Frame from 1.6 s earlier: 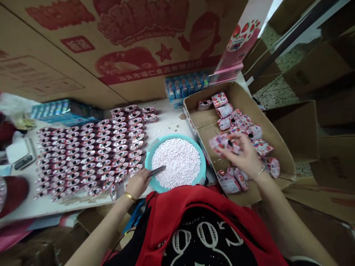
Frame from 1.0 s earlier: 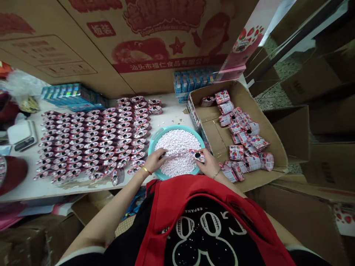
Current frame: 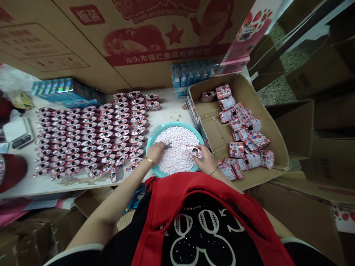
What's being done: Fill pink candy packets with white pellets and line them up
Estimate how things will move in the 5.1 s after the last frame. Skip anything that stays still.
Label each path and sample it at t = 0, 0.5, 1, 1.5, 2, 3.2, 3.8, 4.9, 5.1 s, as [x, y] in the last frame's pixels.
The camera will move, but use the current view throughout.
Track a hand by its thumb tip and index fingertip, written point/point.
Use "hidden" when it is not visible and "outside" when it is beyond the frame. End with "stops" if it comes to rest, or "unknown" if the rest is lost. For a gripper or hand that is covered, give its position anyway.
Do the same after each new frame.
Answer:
metal scoop: [173, 151] [171, 151] [177, 151] [185, 132] [150, 102] [169, 155] [173, 144] [174, 153] [176, 153]
pink candy packet: [195, 151] [194, 151] [183, 151] [180, 138] [148, 108] [151, 108] stops
pink candy packet: hidden hidden hidden hidden [234, 107] [190, 154] [185, 149] [186, 151] [183, 151]
right hand: [195, 155]/[194, 148] [194, 156]/[193, 149] [186, 155]/[183, 147] [184, 138]/[184, 126] [232, 111]/[238, 100] [196, 151]/[197, 151] [192, 146]/[194, 145] [193, 149]/[194, 149] [190, 149]/[192, 148]

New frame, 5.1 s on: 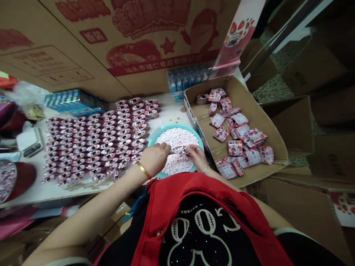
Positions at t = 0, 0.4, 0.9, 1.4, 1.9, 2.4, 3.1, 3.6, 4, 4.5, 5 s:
metal scoop: [174, 151] [170, 141] [180, 129] [171, 144] [171, 146] [176, 121] [158, 127] [170, 153] [170, 152] [173, 151] [161, 145]
pink candy packet: [181, 150] [182, 150] [176, 138] [187, 147] [179, 147] [171, 129] [152, 118] stops
pink candy packet: hidden hidden hidden hidden hidden hidden [215, 115] [195, 144] [191, 149] [185, 151] [189, 151]
left hand: [168, 152]/[168, 153] [166, 149]/[164, 144] [172, 137]/[173, 131] [169, 147]/[168, 145] [164, 149]/[162, 149] [169, 128]/[169, 122] [152, 131]/[152, 128] [170, 157]/[172, 154] [165, 155]/[166, 151] [162, 154]/[165, 153] [154, 149]/[157, 148]
right hand: [187, 147]/[190, 146] [189, 145]/[189, 147] [180, 130]/[180, 132] [192, 142]/[194, 143] [185, 141]/[187, 142] [188, 123]/[187, 123] [213, 119]/[214, 112] [200, 142]/[198, 139] [192, 156]/[196, 147] [186, 157]/[189, 148] [190, 155]/[193, 147]

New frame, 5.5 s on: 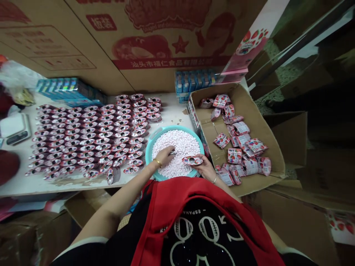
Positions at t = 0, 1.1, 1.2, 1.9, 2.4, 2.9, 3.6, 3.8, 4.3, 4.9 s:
metal scoop: [172, 151] [186, 147] [188, 149] [134, 114] [150, 122] [159, 116] [154, 124] [160, 143] [166, 151] [168, 153]
pink candy packet: [192, 160] [182, 154] [183, 154] [139, 123] [148, 129] [153, 114] stops
pink candy packet: [221, 101] [221, 101] [221, 101] [221, 101] [221, 101] [221, 101] [221, 101] [218, 100] [219, 118] [189, 142]
left hand: [174, 155]/[175, 151] [179, 159]/[180, 144] [179, 155]/[180, 145] [137, 122]/[132, 119] [146, 129]/[144, 124] [152, 121]/[153, 118] [152, 130]/[150, 124] [153, 148]/[155, 144] [165, 155]/[166, 152] [171, 155]/[171, 152]
right hand: [193, 165]/[196, 157] [183, 158]/[186, 150] [181, 155]/[183, 146] unknown

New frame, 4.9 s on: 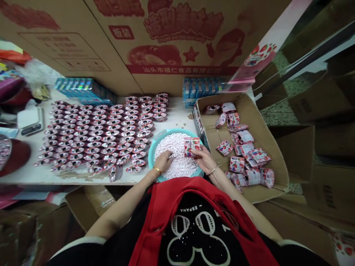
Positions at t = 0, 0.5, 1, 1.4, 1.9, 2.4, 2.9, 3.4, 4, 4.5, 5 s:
metal scoop: [170, 156] [167, 154] [180, 154] [171, 152] [174, 154] [182, 155] [175, 154] [175, 155] [180, 150] [187, 151] [163, 114]
pink candy packet: [192, 147] [188, 151] [186, 155] [197, 153] [196, 157] [189, 156] [196, 155] [193, 155] [187, 157] [182, 155] [160, 118]
left hand: [173, 158]/[173, 155] [162, 158]/[163, 153] [171, 154]/[171, 156] [168, 154]/[169, 153] [168, 156]/[169, 152] [174, 155]/[174, 158] [174, 156]/[175, 154] [167, 158]/[168, 154] [177, 157]/[176, 149] [178, 154]/[178, 149] [161, 119]/[159, 115]
right hand: [192, 150]/[195, 143] [190, 159]/[194, 151] [188, 161]/[190, 153] [193, 160]/[200, 154] [194, 162]/[198, 157] [191, 161]/[191, 154] [195, 159]/[198, 153] [194, 159]/[195, 153] [187, 161]/[190, 154] [203, 149]/[202, 141] [216, 149]/[224, 138]

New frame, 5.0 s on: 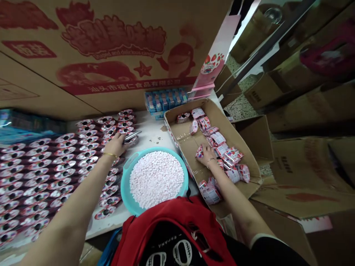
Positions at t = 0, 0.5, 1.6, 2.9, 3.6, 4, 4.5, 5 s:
metal scoop: [132, 136] [140, 183] [156, 185] [152, 183] [155, 184] [161, 162] [135, 145] [144, 186]
pink candy packet: [201, 153] [205, 159] [169, 181] [175, 183] [169, 183] [155, 168] [130, 147] [130, 152]
pink candy packet: hidden hidden hidden hidden hidden hidden [210, 138] [207, 158]
left hand: [130, 143]/[127, 138] [132, 190]/[135, 184] [145, 193]/[148, 189] [145, 189]/[147, 181] [147, 194]/[147, 188] [152, 171]/[152, 161] [134, 150]/[130, 146] [141, 190]/[143, 187]
right hand: [197, 158]/[202, 146] [200, 162]/[208, 154] [174, 183]/[170, 177] [176, 187]/[176, 180] [170, 187]/[168, 179] [177, 164]/[179, 152] [210, 142]/[214, 135] [208, 162]/[202, 158]

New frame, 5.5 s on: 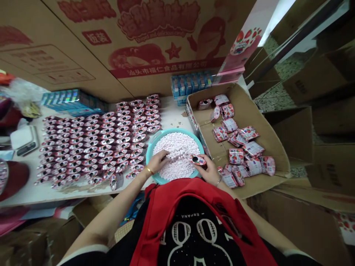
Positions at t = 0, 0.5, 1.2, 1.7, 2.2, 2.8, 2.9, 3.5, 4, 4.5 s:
metal scoop: [175, 156] [177, 157] [178, 153] [173, 157] [177, 155] [157, 129] [145, 124] [151, 133] [172, 156] [175, 157]
pink candy packet: [198, 160] [186, 157] [196, 154] [188, 156] [187, 156] [155, 134] [147, 129] [150, 137] stops
pink candy packet: [230, 125] [230, 125] [230, 125] [230, 125] [230, 125] [230, 125] [228, 123] [234, 134] [200, 156] [190, 157]
left hand: [170, 159]/[171, 155] [169, 159]/[170, 158] [176, 157]/[179, 154] [164, 161]/[166, 157] [169, 158]/[170, 159] [156, 138]/[154, 132] [147, 132]/[143, 130] [149, 140]/[147, 136] [174, 159]/[175, 157] [168, 161]/[169, 157]
right hand: [195, 164]/[196, 157] [189, 160]/[186, 152] [195, 158]/[196, 150] [190, 159]/[188, 151] [188, 160]/[186, 152] [199, 136]/[201, 127] [225, 124]/[231, 118] [230, 134]/[233, 125] [197, 161]/[199, 153] [191, 160]/[188, 152]

